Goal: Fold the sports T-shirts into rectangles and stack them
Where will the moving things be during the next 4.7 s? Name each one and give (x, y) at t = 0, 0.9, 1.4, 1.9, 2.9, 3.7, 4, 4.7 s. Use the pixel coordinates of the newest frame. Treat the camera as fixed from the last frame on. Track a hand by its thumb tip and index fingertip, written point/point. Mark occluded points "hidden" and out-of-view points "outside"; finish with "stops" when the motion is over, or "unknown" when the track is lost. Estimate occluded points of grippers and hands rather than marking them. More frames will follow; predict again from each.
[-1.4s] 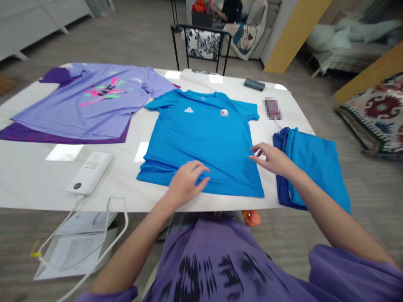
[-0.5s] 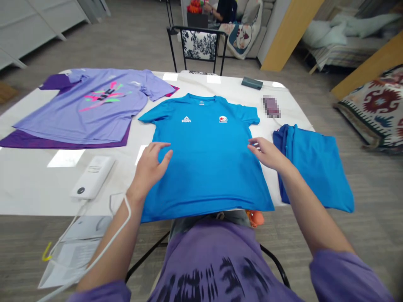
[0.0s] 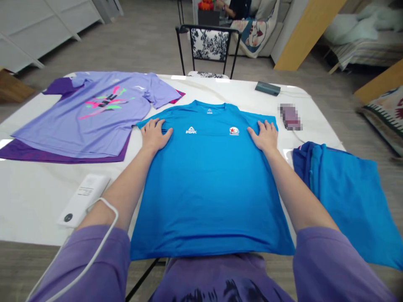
bright blue sports T-shirt: (212, 168) (212, 163) (212, 167) (214, 172) (203, 180) (191, 181) (215, 177) (231, 176)
left hand: (172, 128)/(165, 120) (171, 127)/(166, 130) (175, 130)/(165, 121) (151, 119)/(153, 119) (144, 214)/(136, 211) (133, 245)/(132, 250) (198, 257)/(197, 257) (216, 230)/(214, 201)
right hand: (249, 127)/(258, 121) (248, 127)/(259, 121) (249, 125)/(257, 121) (260, 120)/(258, 122) (240, 116)/(240, 119) (148, 98)/(155, 103) (215, 91)/(219, 98) (231, 134)/(228, 130)

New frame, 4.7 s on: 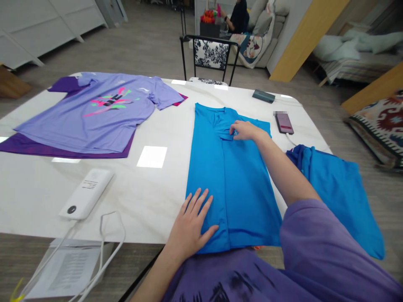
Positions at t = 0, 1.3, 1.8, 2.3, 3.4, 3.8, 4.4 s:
bright blue sports T-shirt: (230, 174) (224, 168) (227, 168) (214, 169) (213, 167) stops
left hand: (215, 225)/(215, 197) (289, 246)/(285, 227) (280, 231)/(281, 225) (226, 240)/(232, 237) (216, 232)/(224, 208) (216, 232)/(221, 203) (213, 233)/(217, 200)
right hand: (230, 137)/(227, 133) (262, 123)/(269, 122) unknown

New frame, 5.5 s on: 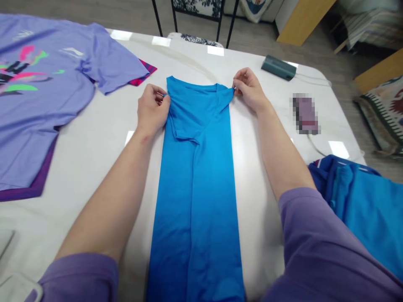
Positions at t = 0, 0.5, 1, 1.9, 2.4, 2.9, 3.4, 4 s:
bright blue sports T-shirt: (197, 185) (198, 180) (197, 181) (199, 216) (195, 252) outside outside (204, 195)
left hand: (166, 94)/(162, 95) (166, 101)/(166, 94) (171, 98)/(168, 90) (181, 208)/(181, 186) outside outside outside/(125, 251) (184, 162)/(172, 146)
right hand: (229, 74)/(229, 80) (223, 82)/(226, 84) (220, 83)/(224, 82) (215, 147)/(218, 135) outside outside (305, 273)/(282, 224) (231, 156)/(243, 142)

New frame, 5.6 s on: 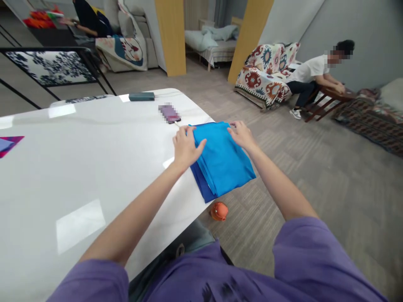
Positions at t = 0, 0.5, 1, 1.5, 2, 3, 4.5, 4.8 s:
bright blue sports T-shirt: (224, 157) (224, 153) (227, 146) stops
lavender T-shirt with neon print: (4, 144) (4, 144) (4, 144) outside outside (68, 221) (69, 231) (68, 231)
left hand: (206, 141)/(197, 129) (209, 187)/(197, 160) outside outside outside (62, 288)/(56, 264) (31, 279)/(17, 255) (30, 280)/(17, 256)

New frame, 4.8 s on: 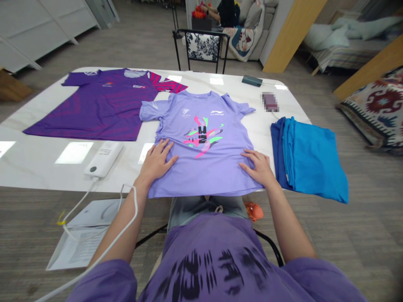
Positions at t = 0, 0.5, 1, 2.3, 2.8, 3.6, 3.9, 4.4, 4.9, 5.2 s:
lavender T-shirt with neon print: (201, 144) (201, 144) (201, 145) (204, 150) (210, 140) (209, 132) (210, 125) (213, 133) stops
left hand: (176, 157)/(174, 143) (176, 157)/(174, 143) (176, 157)/(174, 144) (177, 106)/(169, 101) (185, 98)/(175, 92) (176, 87)/(173, 85) (199, 119)/(194, 109) (179, 171)/(174, 153) (175, 174)/(172, 160) (174, 172)/(173, 160)
right hand: (241, 165)/(241, 155) (241, 165)/(241, 155) (242, 164)/(241, 156) (229, 110)/(237, 104) (234, 104)/(242, 98) (223, 98)/(229, 90) (237, 150)/(242, 135) (250, 169)/(254, 152) (254, 170)/(253, 162) (254, 170)/(251, 164)

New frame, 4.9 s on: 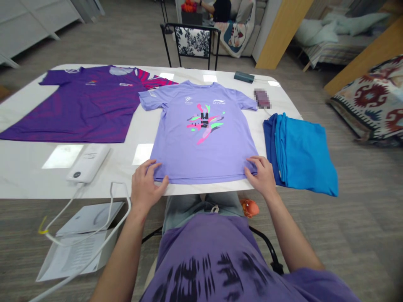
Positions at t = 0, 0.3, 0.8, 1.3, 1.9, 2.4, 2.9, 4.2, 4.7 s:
lavender T-shirt with neon print: (203, 131) (203, 130) (202, 131) (203, 131) (202, 131) (192, 130) (190, 135) (214, 136) (210, 134)
left hand: (166, 175)/(163, 161) (165, 174)/(164, 162) (167, 175)/(167, 166) (167, 174)/(166, 166) (163, 172)/(160, 165) (149, 168)/(143, 168) (150, 169)/(148, 171) (200, 167)/(203, 146) (201, 169)/(202, 150)
right hand: (247, 168)/(246, 159) (247, 168)/(244, 162) (246, 168)/(243, 162) (246, 168)/(244, 162) (246, 169)/(244, 163) (163, 119)/(164, 119) (137, 100)/(141, 98) (187, 79)/(189, 81) (185, 87)/(190, 87)

